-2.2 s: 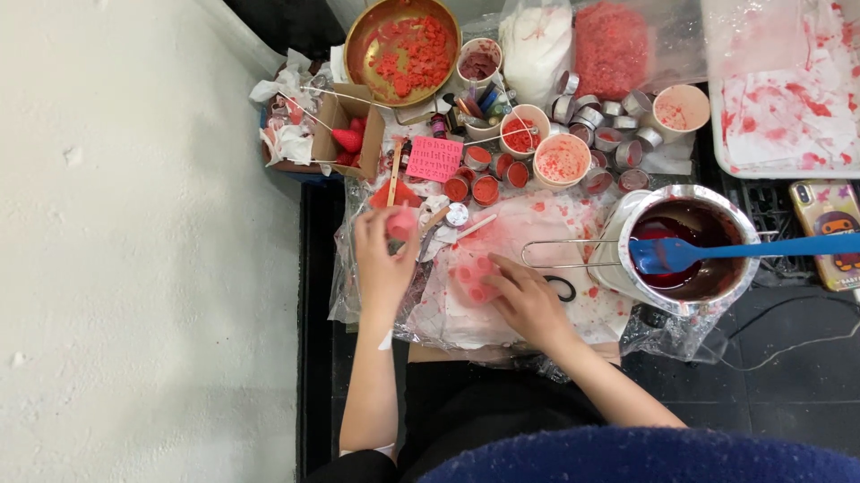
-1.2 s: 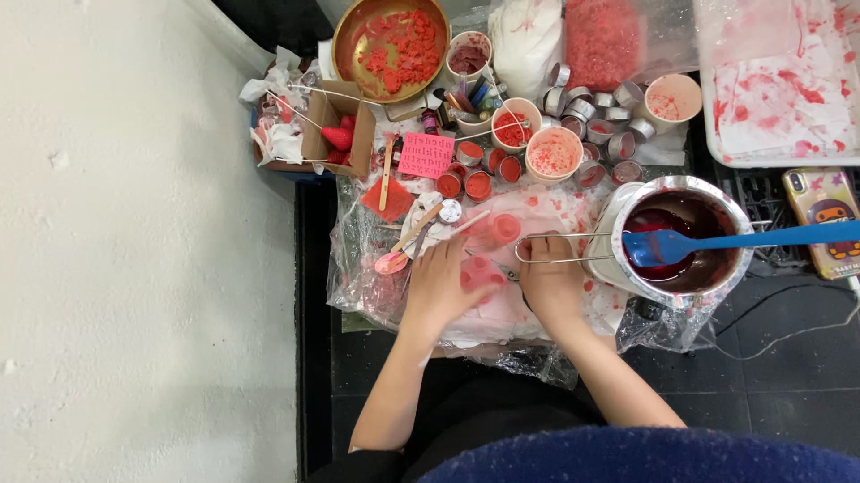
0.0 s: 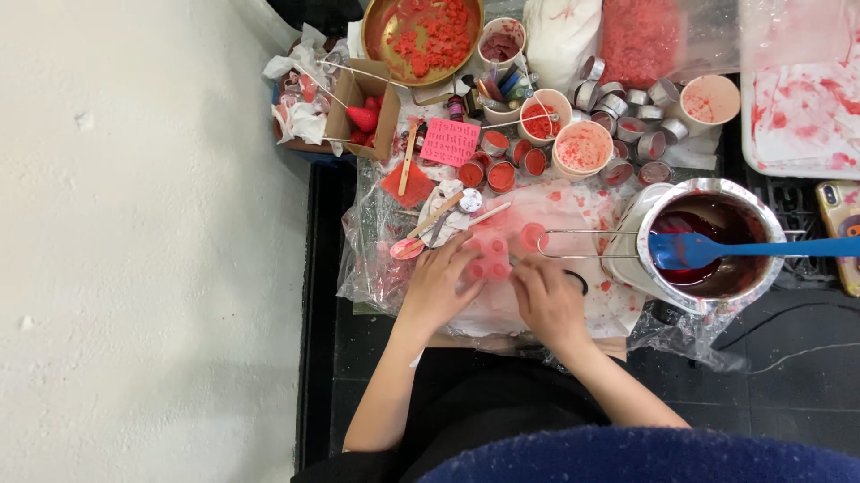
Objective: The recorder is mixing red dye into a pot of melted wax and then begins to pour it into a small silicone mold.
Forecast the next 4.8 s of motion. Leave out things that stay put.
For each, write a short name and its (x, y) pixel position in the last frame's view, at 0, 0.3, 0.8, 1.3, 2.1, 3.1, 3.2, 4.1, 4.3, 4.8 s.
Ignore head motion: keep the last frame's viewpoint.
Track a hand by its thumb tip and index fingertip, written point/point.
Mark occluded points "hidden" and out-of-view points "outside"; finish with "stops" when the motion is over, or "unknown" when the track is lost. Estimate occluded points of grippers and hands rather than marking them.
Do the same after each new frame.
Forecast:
pink four-cavity silicone mold: (488, 256) (475, 252) (475, 252) (474, 242) (411, 256) (385, 271) stops
wooden craft stick: (435, 215) (435, 215) (435, 215) (435, 215) (435, 215) (432, 174) (430, 174) (421, 208) stops
thin pale plastic dropper: (489, 213) (489, 213) (489, 213) (439, 234) (474, 232) stops
small oval pink piece: (406, 248) (406, 248) (406, 248) (399, 232) hidden (403, 189) (403, 185) (405, 204) stops
left hand: (483, 281)/(476, 252) (451, 262)/(427, 223) (374, 297)/(358, 290) (407, 253)/(395, 238) (374, 264)/(367, 243) (395, 281)/(384, 274) (393, 278)/(383, 272) (389, 274)/(384, 272) (379, 276)/(380, 270) (381, 279)/(381, 272)
right hand: (519, 274)/(524, 265) (622, 274)/(622, 276) (662, 215)/(654, 186) (480, 270)/(459, 253) (419, 272)/(414, 259) (419, 221)/(418, 216) (417, 216)/(416, 211) (431, 260)/(430, 252) (434, 272)/(434, 264) (429, 277)/(433, 271)

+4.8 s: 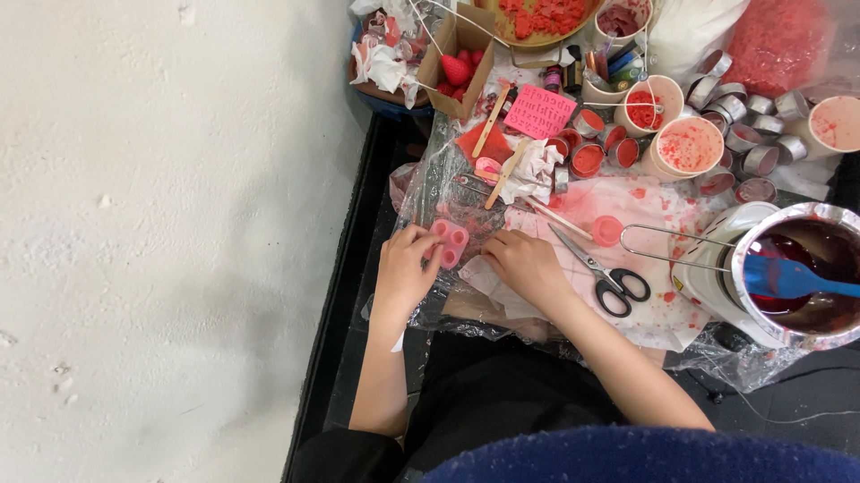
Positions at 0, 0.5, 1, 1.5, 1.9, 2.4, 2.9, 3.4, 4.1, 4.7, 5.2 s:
metal melting pot: (804, 275) (804, 275) (804, 275) (804, 275) (828, 306) (826, 310) (816, 307) (748, 245) (544, 180) (485, 187) (522, 213)
blue silicone spatula: (820, 284) (820, 284) (820, 284) (818, 312) (820, 351) outside outside (795, 294) (795, 294) (795, 294) (592, 216)
black-handled scissors: (606, 278) (606, 278) (606, 278) (606, 278) (606, 278) (606, 278) (606, 278) (606, 278) (607, 274) (615, 238) (628, 257)
left hand: (440, 248)/(442, 242) (458, 246)/(460, 238) (640, 268)/(650, 232) (666, 295)/(693, 256) (665, 311)/(683, 271) (668, 326)/(683, 285) (676, 334)/(679, 299) (628, 298)/(617, 278) (490, 263)/(477, 255) (452, 267)/(441, 262) (489, 286)/(471, 284)
right hand: (486, 258)/(491, 254) (504, 261)/(497, 248) (786, 268)/(793, 254) outside outside outside outside (852, 330)/outside (592, 283)/(605, 265) (585, 250)/(616, 233) (608, 220)/(607, 204)

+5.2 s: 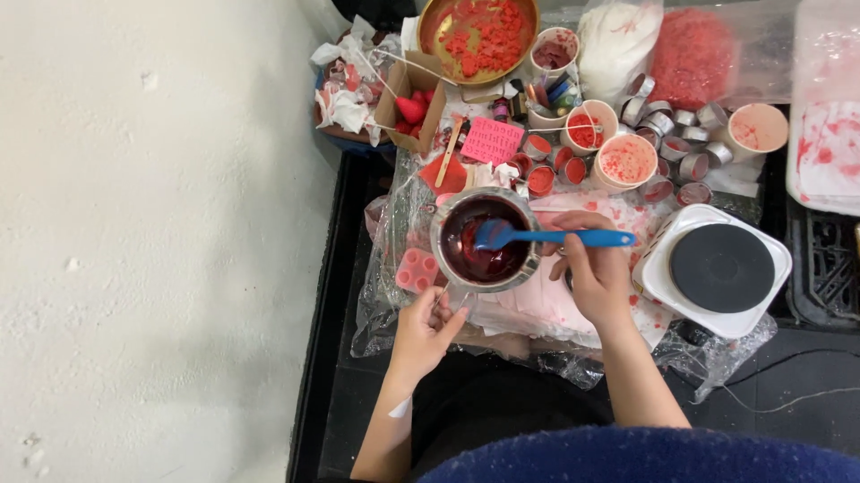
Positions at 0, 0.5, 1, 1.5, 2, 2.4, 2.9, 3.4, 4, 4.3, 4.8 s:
metal melting pot: (485, 240) (509, 248) (504, 243) (506, 242) (506, 243) (508, 247) (506, 246) (506, 244) (508, 252) (512, 254) (516, 257)
blue silicone spatula: (554, 236) (570, 258) (574, 275) (562, 264) (579, 261) (575, 262) (587, 274) (572, 286) (582, 276) (575, 296) (584, 287)
left hand: (465, 312)/(449, 311) (480, 316)/(461, 313) (478, 313)/(458, 307) (479, 312)/(459, 312) (479, 314)/(458, 312) (479, 315)/(459, 311) (477, 310)/(459, 308) (478, 313)/(462, 309) (477, 319)/(462, 313) (481, 320)/(467, 315) (488, 321)/(476, 290)
right hand: (568, 239)/(565, 224) (589, 256)/(580, 262) (595, 261)/(585, 271) (575, 269)/(574, 270) (598, 257)/(591, 257) (580, 285)/(588, 271) (598, 292)/(614, 279) (570, 291)/(604, 287) (583, 282)/(617, 282) (575, 301)/(607, 302) (586, 291)/(617, 293)

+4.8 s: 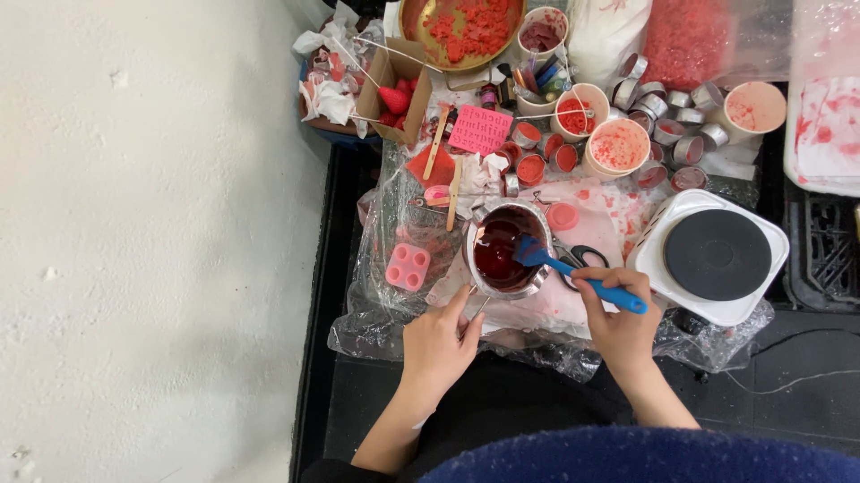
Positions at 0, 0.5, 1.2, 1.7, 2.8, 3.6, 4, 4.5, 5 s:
blue silicone spatula: (578, 276) (566, 266) (565, 241) (571, 266) (574, 231) (512, 219) (551, 276) (561, 297) (572, 294)
right hand: (580, 280)/(610, 281) (577, 282)/(577, 270) (580, 252)/(574, 236) (574, 269)/(585, 256) (568, 231)/(587, 222) (515, 225)/(513, 213) (556, 297)/(563, 292) (561, 304)/(557, 298) (577, 288)/(566, 285)

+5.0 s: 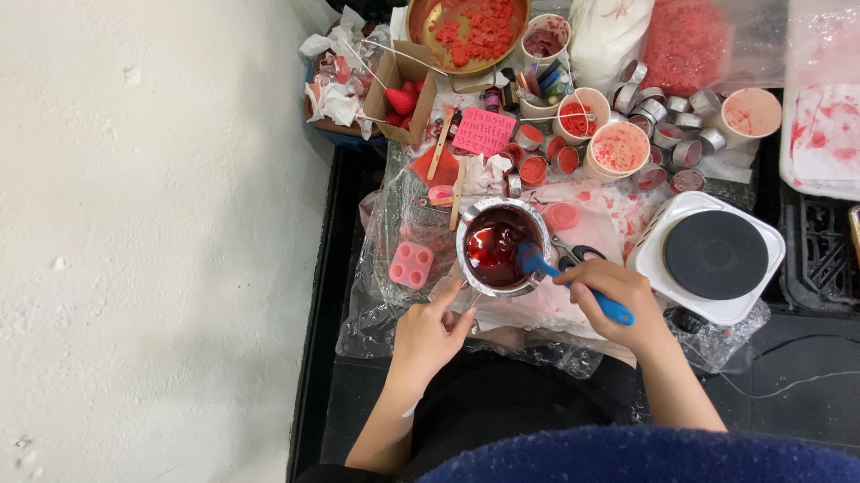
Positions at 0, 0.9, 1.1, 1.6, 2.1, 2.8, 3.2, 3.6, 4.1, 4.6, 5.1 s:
blue silicone spatula: (572, 284) (567, 254) (555, 250) (557, 264) stops
right hand: (575, 285)/(564, 282) (571, 261)/(585, 246) (558, 257)/(574, 236) (547, 306)/(562, 301) (475, 242)/(469, 235) (457, 232)/(461, 231) stops

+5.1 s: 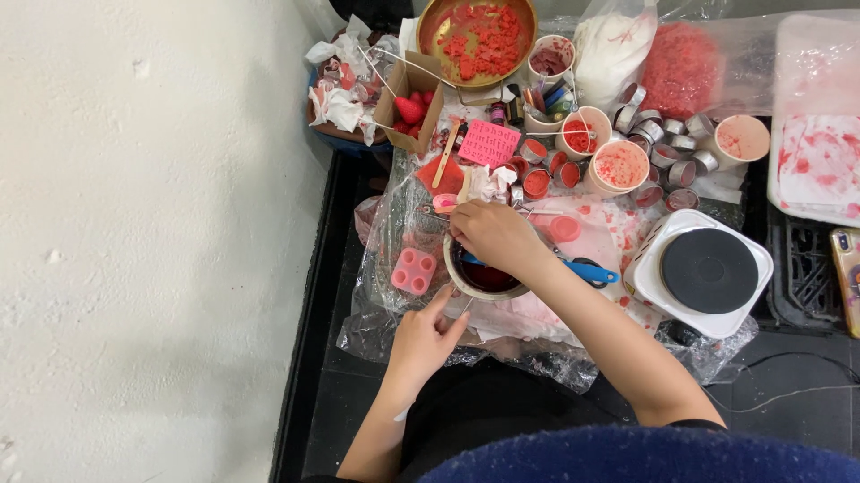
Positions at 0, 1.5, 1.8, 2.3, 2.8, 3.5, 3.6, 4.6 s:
blue silicone spatula: (564, 267) (564, 267) (537, 263) (544, 247) (565, 263) (572, 263) (573, 260) (575, 270)
right hand: (457, 237)/(461, 230) (498, 253)/(504, 247) (549, 289)/(563, 250) (552, 253)/(564, 241) (594, 249)/(576, 260) (573, 271)/(589, 264) (575, 271)/(585, 258) (576, 273)/(590, 272)

